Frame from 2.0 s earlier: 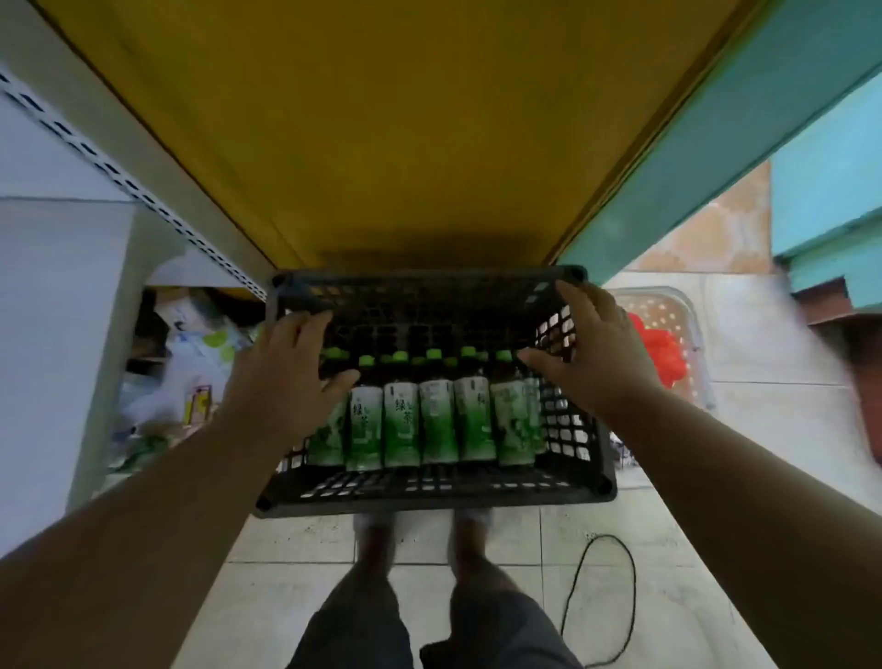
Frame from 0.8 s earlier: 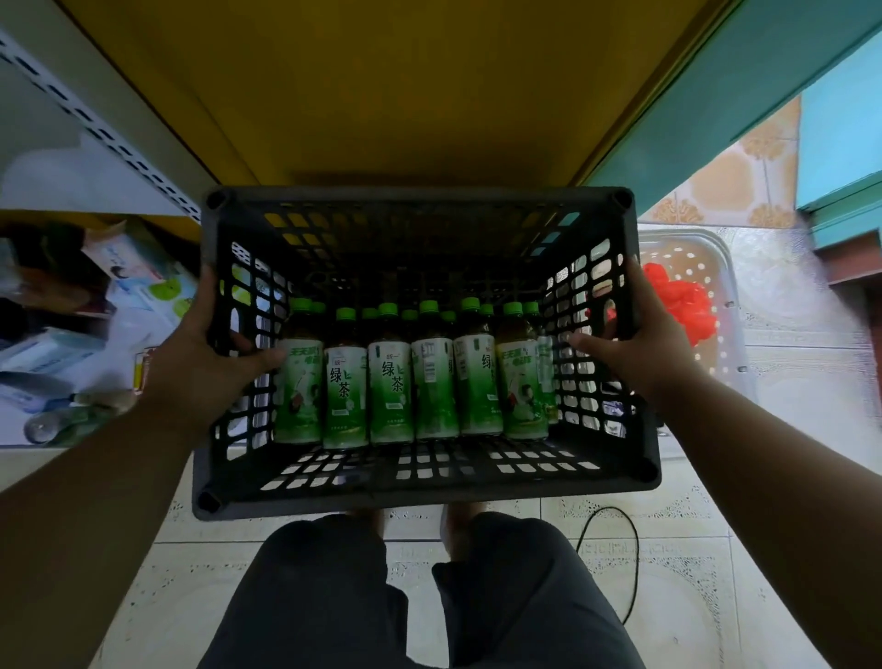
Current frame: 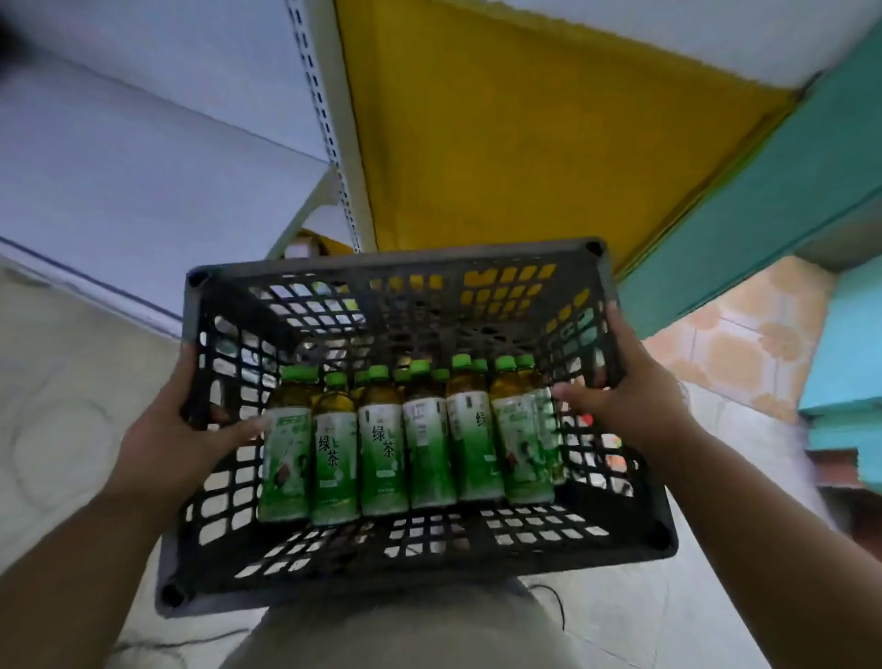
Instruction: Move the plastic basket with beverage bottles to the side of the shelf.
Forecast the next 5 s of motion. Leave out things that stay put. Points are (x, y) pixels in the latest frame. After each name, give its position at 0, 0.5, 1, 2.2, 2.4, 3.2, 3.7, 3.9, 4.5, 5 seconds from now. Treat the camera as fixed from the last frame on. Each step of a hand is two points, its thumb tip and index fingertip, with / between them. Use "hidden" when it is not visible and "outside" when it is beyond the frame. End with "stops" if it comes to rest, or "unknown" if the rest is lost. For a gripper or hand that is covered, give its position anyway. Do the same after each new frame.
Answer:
black plastic basket: (411, 428) (62, 655) outside outside outside hidden hidden hidden hidden hidden
left hand: (275, 412)/(197, 326) outside outside unknown
right hand: (548, 389)/(611, 298) (177, 481)/(220, 319) outside outside outside unknown

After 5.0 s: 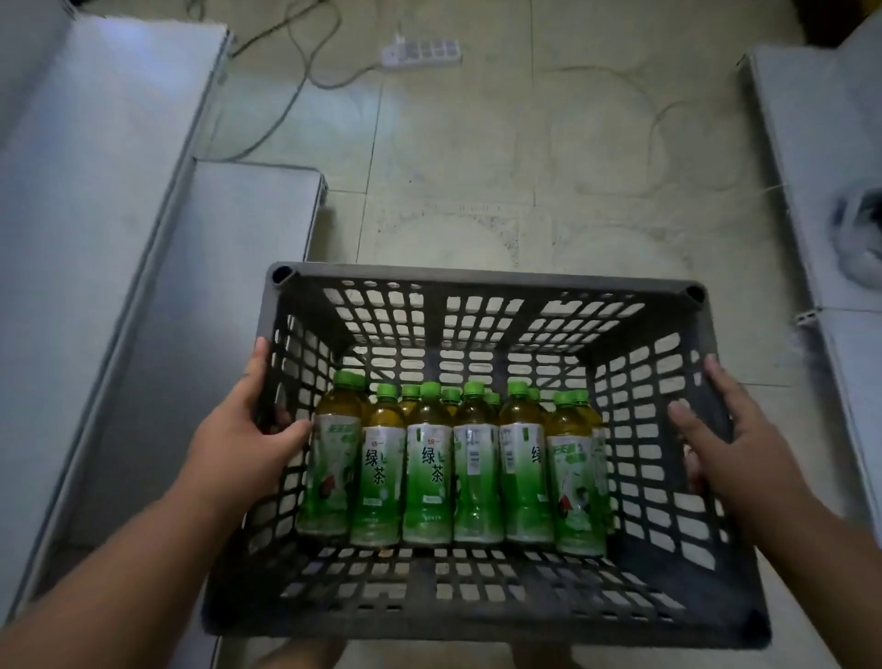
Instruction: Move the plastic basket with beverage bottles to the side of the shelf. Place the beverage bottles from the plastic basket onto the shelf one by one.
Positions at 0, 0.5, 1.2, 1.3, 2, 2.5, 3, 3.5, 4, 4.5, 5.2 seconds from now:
black plastic basket: (485, 455) (460, 437) stops
green tea bottle: (380, 469) (380, 469) (380, 469) (380, 469) (380, 469) (387, 451) (369, 469) outside outside outside outside
left hand: (311, 417)/(260, 329) (343, 415)/(324, 367) (370, 453)/(338, 394) (369, 453)/(334, 395) (370, 449)/(323, 393) (369, 449)/(322, 393) (342, 489)/(284, 400) outside outside outside outside
right hand: (663, 401)/(705, 345) (559, 407)/(586, 376) (444, 459)/(471, 420) (418, 453)/(443, 418) (373, 428)/(398, 402) (368, 434)/(390, 406) (326, 446)/(352, 414) outside outside outside outside

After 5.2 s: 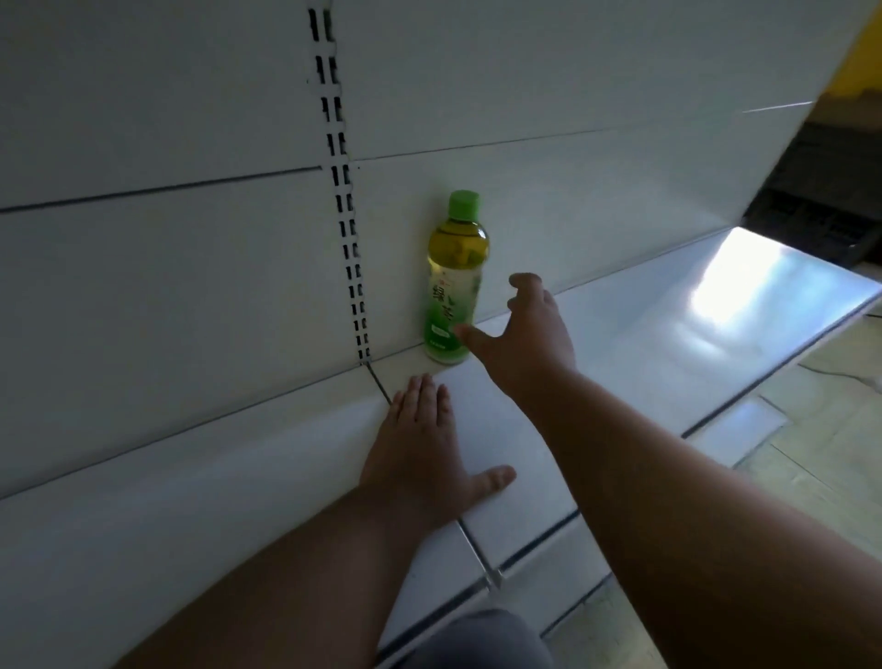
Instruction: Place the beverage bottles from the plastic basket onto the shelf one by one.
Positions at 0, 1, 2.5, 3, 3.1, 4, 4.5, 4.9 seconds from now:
green tea bottle: outside outside outside (670, 387) (603, 378) (515, 285) (500, 266) (500, 266)
left hand: (510, 465)/(439, 374) outside/(849, 664) outside (649, 497)/(586, 378) (595, 483)/(547, 390) (553, 484)/(490, 382) (553, 482)/(494, 385) (675, 552)/(650, 445)
right hand: (454, 330)/(511, 277) outside outside (606, 310)/(685, 269) (553, 310)/(624, 281) (497, 324)/(529, 302) (505, 334)/(538, 288) (768, 563)/(806, 472)

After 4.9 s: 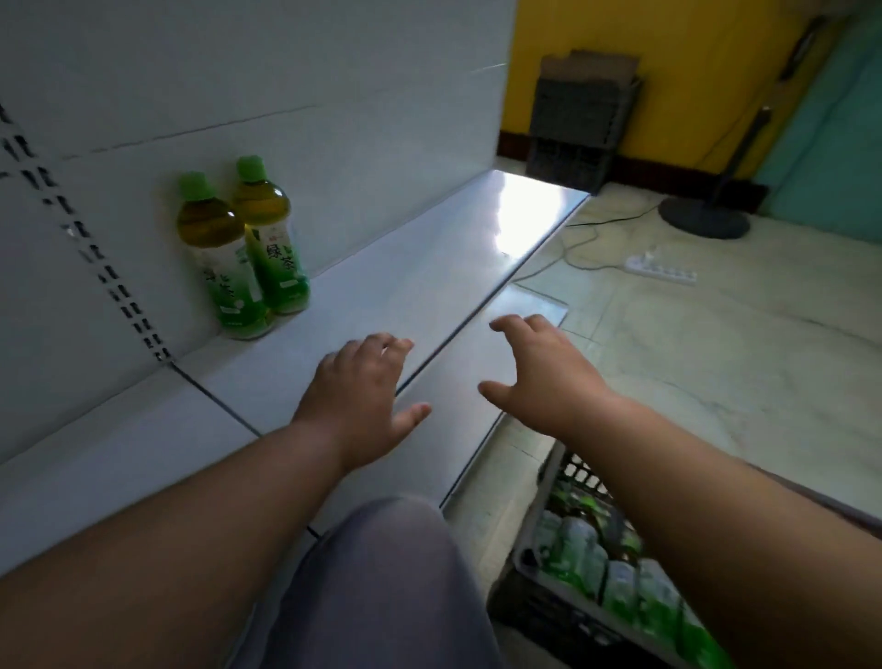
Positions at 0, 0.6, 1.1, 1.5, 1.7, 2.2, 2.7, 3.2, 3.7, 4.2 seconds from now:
green tea bottle: (572, 542) (572, 542) (572, 542) (570, 554) (599, 536) (581, 356) (366, 286) (365, 284) (322, 234) (306, 216)
left hand: (430, 402)/(406, 338) (644, 566)/(625, 490) (605, 533)/(570, 450) (601, 549)/(567, 451) (601, 561)/(573, 453) (580, 445)/(532, 346) (386, 385)/(331, 314) (369, 357)/(315, 324) (372, 371)/(315, 321) (372, 372)/(319, 323)
right hand: (478, 382)/(493, 318) (656, 576)/(675, 533) (582, 522)/(605, 522) (567, 512)/(595, 514) (584, 508)/(605, 500) (558, 315)/(591, 299) (337, 265)/(379, 235) (361, 339)/(380, 316) (319, 284)/(340, 268) (330, 263)/(333, 251)

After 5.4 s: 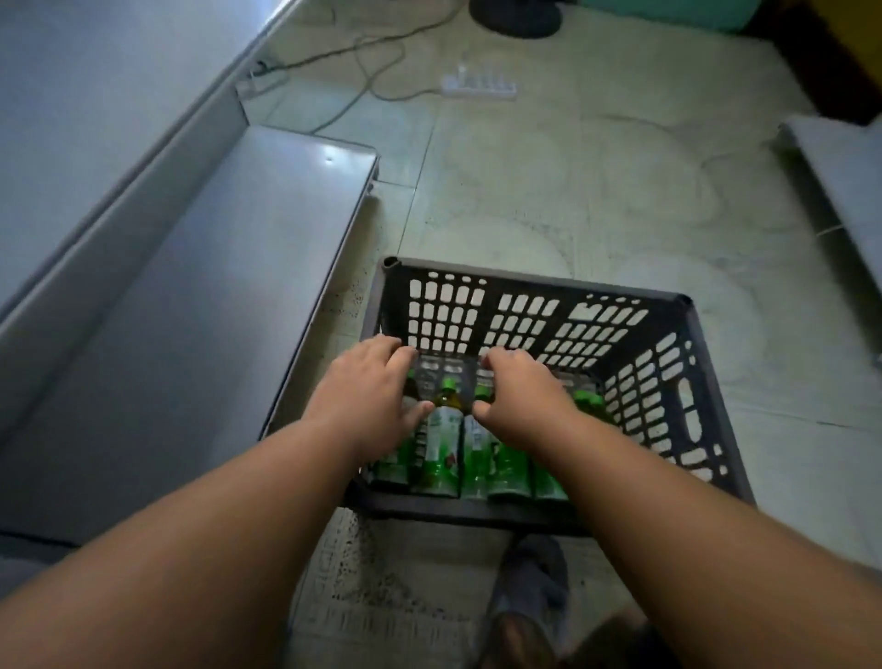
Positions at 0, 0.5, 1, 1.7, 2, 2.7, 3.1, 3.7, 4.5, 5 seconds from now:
green tea bottle: (509, 448) (509, 448) (479, 427) outside outside outside outside outside stops
left hand: (441, 398)/(419, 335) (450, 399)/(398, 321) (450, 399)/(396, 320) (86, 262)/outside outside outside outside outside (459, 351)/(424, 272) (506, 437)/(449, 373)
right hand: (467, 408)/(477, 368) (476, 403)/(521, 390) (444, 412)/(472, 386) outside outside outside outside outside (477, 334)/(495, 278) (524, 431)/(547, 406)

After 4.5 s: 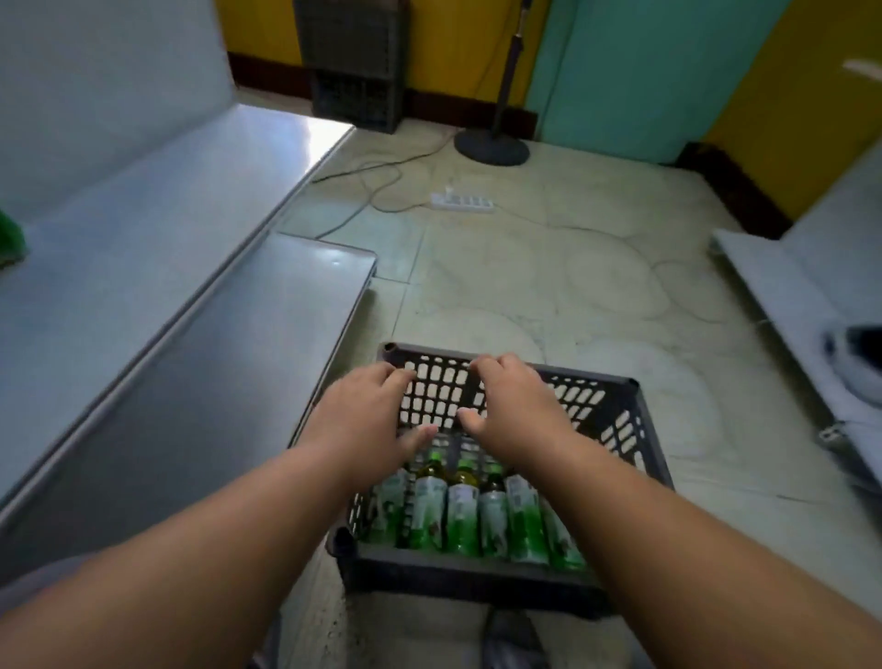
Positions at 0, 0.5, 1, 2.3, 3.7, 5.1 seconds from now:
green tea bottle: (525, 513) (525, 513) (517, 506) (29, 192) outside outside
left hand: (443, 422)/(416, 362) (483, 501)/(435, 444) (479, 497)/(430, 444) (139, 304)/(53, 238) (120, 275)/(61, 230) (423, 374)/(398, 310)
right hand: (456, 409)/(470, 367) (501, 498)/(520, 476) (494, 498)/(523, 486) (23, 218)/(64, 160) (22, 177)/(47, 157) (436, 363)/(450, 315)

